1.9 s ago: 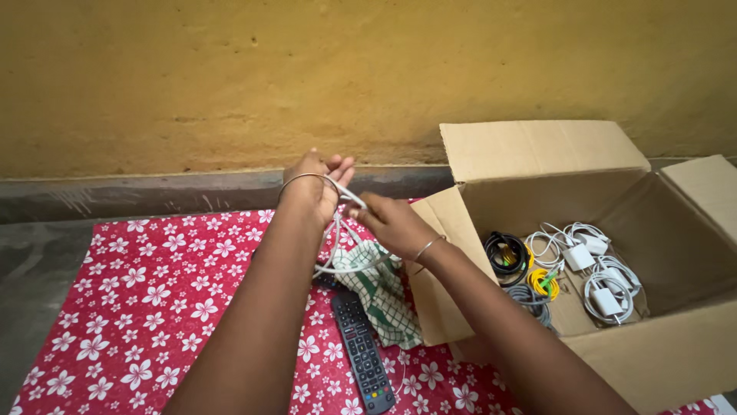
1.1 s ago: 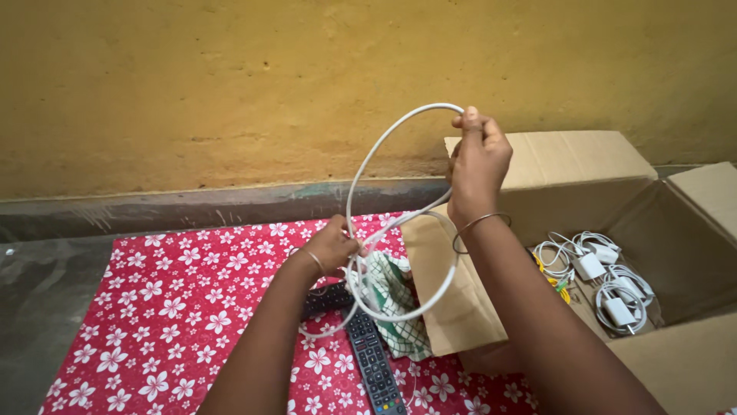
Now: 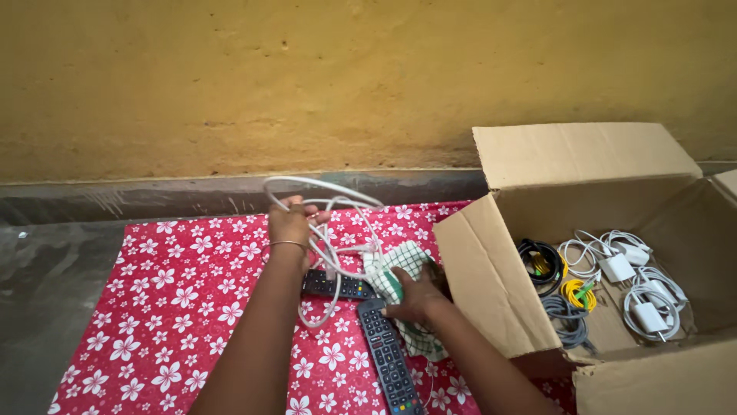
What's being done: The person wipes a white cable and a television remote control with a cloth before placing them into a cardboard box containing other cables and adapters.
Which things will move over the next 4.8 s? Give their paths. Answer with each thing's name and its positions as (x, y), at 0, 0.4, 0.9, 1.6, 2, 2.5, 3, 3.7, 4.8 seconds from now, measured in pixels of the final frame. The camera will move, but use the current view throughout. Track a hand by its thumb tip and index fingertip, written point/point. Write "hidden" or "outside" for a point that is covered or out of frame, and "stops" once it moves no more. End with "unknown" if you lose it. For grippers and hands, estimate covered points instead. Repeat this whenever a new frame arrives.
white cable: (326, 231) (328, 202) (330, 171) (405, 145) (372, 194) (354, 205) (353, 214) (339, 206) (355, 221)
green and white checked cloth: (405, 288) (387, 273) (386, 294) (430, 218) (437, 223) (393, 211) (424, 218) (379, 303) (405, 185)
left hand: (296, 197)/(300, 198) (290, 158)/(298, 158) (279, 152)/(283, 146) (383, 205)/(379, 223) (350, 171)/(350, 193) (352, 165)/(372, 167) (320, 165)/(335, 167) (278, 141)/(293, 139) (359, 180)/(372, 184)
right hand: (395, 308)/(397, 271) (395, 260)/(402, 231) (354, 277)/(351, 263) (424, 174)/(417, 172) (425, 179)/(414, 186) (380, 206)/(400, 167) (410, 214)/(413, 176) (391, 286)/(370, 268) (407, 192)/(413, 148)

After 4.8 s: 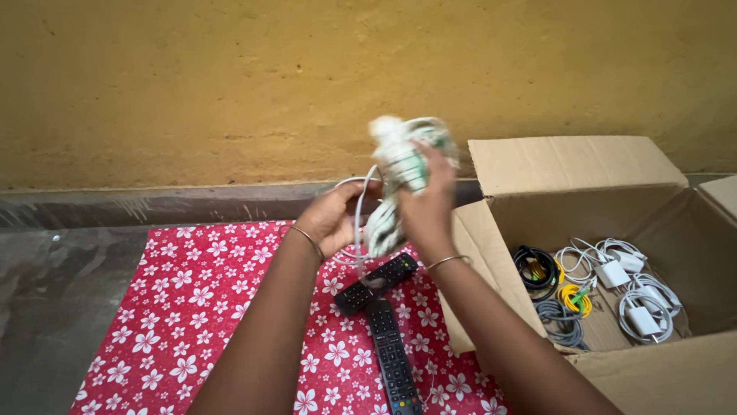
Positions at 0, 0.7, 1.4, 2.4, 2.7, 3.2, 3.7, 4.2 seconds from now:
white cable: (358, 219) (360, 213) (371, 232) (370, 238) (377, 218) (357, 181) (331, 187) (290, 166)
green and white checked cloth: (401, 175) (409, 234) (425, 159) (378, 162) (449, 160) (398, 218) (402, 157) (377, 209)
left hand: (362, 182)/(374, 186) (355, 172)/(367, 172) (378, 192)/(392, 189) (365, 159)/(377, 151) (346, 139)/(351, 158) (344, 115)/(336, 131) (381, 142)/(375, 157) (343, 128)/(355, 139)
right hand: (405, 192)/(411, 152) (412, 226)/(403, 198) (422, 178)/(432, 135) (413, 193)/(387, 147) (441, 170)/(456, 115) (404, 223)/(403, 173) (404, 173)/(415, 147) (377, 209)/(391, 179)

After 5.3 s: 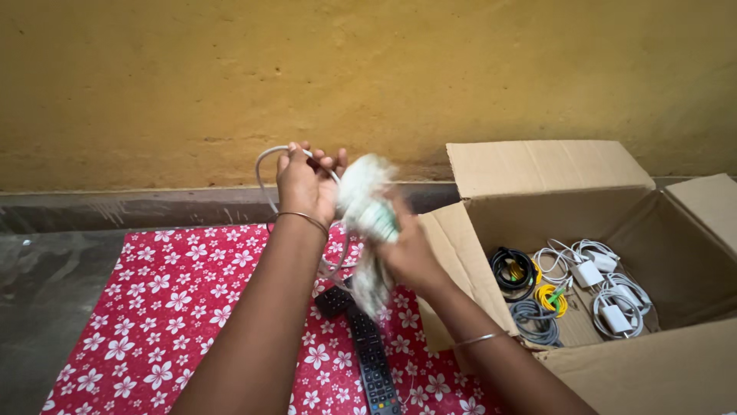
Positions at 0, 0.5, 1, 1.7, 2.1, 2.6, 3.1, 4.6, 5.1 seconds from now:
white cable: (328, 190) (325, 174) (317, 162) (286, 182) (292, 173) (293, 221) (294, 223) (261, 204) (270, 228)
green and white checked cloth: (371, 221) (361, 229) (363, 253) (361, 252) (354, 226) (391, 197) (384, 213) (364, 236) (374, 268)
left hand: (291, 146)/(305, 147) (305, 149)/(318, 149) (297, 144)/(306, 138) (312, 159)/(329, 158) (330, 165)/(348, 163) (273, 169)/(290, 170) (266, 165)/(284, 165) (346, 159)/(371, 164) (274, 158)/(300, 156)
right hand: (376, 237)/(378, 196) (357, 235)/(370, 176) (369, 242)/(368, 219) (357, 234)/(358, 209) (351, 221)/(358, 196) (379, 218)/(390, 174) (372, 226)/(380, 191) (361, 213)/(369, 198) (364, 266)/(372, 240)

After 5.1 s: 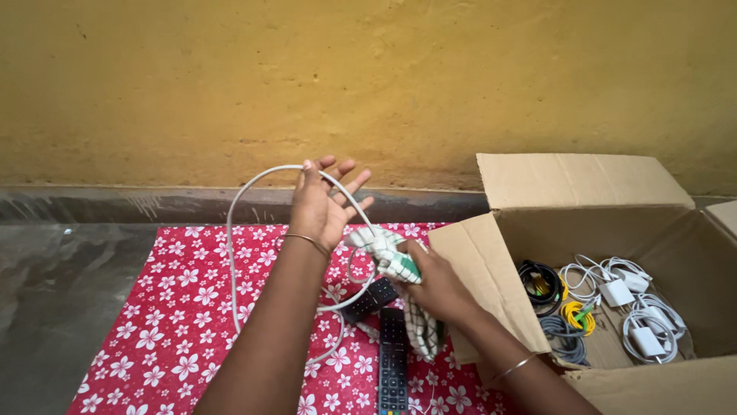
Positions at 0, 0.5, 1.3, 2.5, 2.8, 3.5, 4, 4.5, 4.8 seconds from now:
white cable: (302, 231) (294, 234) (298, 229) (328, 236) (335, 236) (325, 240) (342, 242) (347, 292) (347, 246)
green and white checked cloth: (401, 274) (384, 232) (393, 311) (415, 285) (409, 294) (378, 252) (373, 287) (368, 224) (369, 280)
left hand: (308, 163)/(333, 161) (316, 168)/(340, 165) (303, 170)/(323, 165) (250, 158)/(266, 163) (275, 158)/(289, 163) (307, 149)/(319, 155) (312, 162)/(329, 158) (329, 166)/(340, 164) (317, 163)/(323, 161)
right hand: (391, 272)/(400, 246) (414, 264)/(396, 230) (358, 268)/(386, 267) (413, 323)/(406, 313) (399, 325)/(401, 295) (388, 269)/(372, 242) (378, 283)/(368, 235) (364, 264)/(371, 209) (378, 295)/(369, 263)

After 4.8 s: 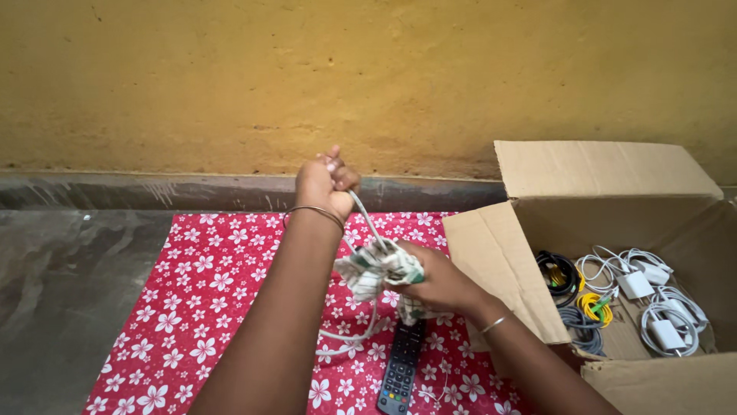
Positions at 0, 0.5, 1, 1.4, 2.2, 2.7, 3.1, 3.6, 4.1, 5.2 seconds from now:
white cable: (359, 236) (381, 225) (366, 231) (359, 232) (362, 234) (370, 203) (369, 219) (356, 223) (338, 233) (339, 226)
green and white checked cloth: (382, 271) (416, 231) (418, 272) (429, 191) (442, 238) (396, 268) (420, 232) (410, 265) (395, 230) (398, 261)
left hand: (329, 152)/(335, 150) (398, 156)/(424, 171) (307, 143)/(340, 153) (306, 149)/(337, 155) (316, 149)/(340, 157) (310, 141)/(332, 145) (398, 149)/(424, 160) (298, 141)/(324, 144) (303, 143)/(328, 147) (311, 146)/(334, 149)
right hand: (391, 285)/(382, 254) (407, 215)/(408, 188) (410, 266)/(409, 238) (423, 223)/(442, 185) (434, 228)/(444, 198) (389, 268)/(389, 257) (406, 213)/(407, 196) (411, 275)/(408, 240) (409, 253)/(406, 221) (383, 245)/(381, 230)

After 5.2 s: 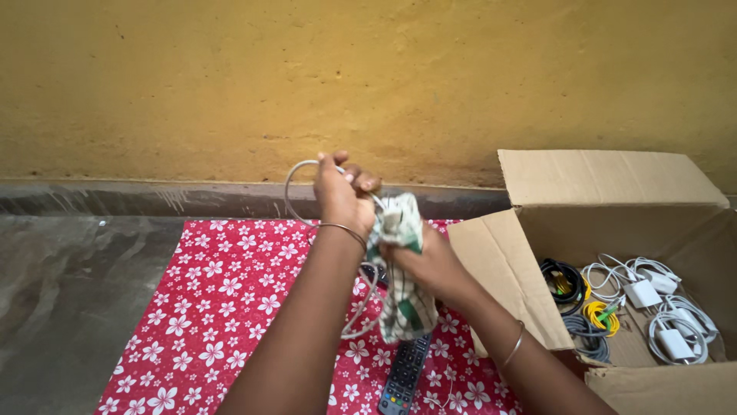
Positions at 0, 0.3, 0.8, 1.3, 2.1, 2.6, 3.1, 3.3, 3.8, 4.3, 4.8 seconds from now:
white cable: (346, 231) (358, 240) (346, 220) (354, 240) (316, 250) (319, 244) (297, 221) (316, 232) (339, 238) (329, 235) (317, 231)
green and white checked cloth: (403, 265) (427, 270) (429, 233) (410, 270) (371, 218) (416, 218) (406, 237) (406, 248) (436, 251) (419, 258) (411, 291)
left hand: (320, 154)/(342, 157) (319, 147)/(340, 144) (393, 157)/(423, 168) (313, 143)/(336, 146) (318, 150)/(338, 154) (320, 153)/(342, 156) (340, 152)/(361, 157) (324, 153)/(347, 156) (412, 152)/(437, 163) (388, 153)/(413, 159) (362, 154)/(389, 158)
right hand: (388, 249)/(386, 235) (420, 254)/(419, 245) (416, 230)/(422, 204) (404, 284)/(405, 249) (406, 254)/(395, 219) (424, 249)/(420, 223) (398, 240)/(399, 202) (388, 257)/(388, 221) (427, 214)/(434, 192) (407, 245)/(409, 218) (404, 272)/(407, 252)

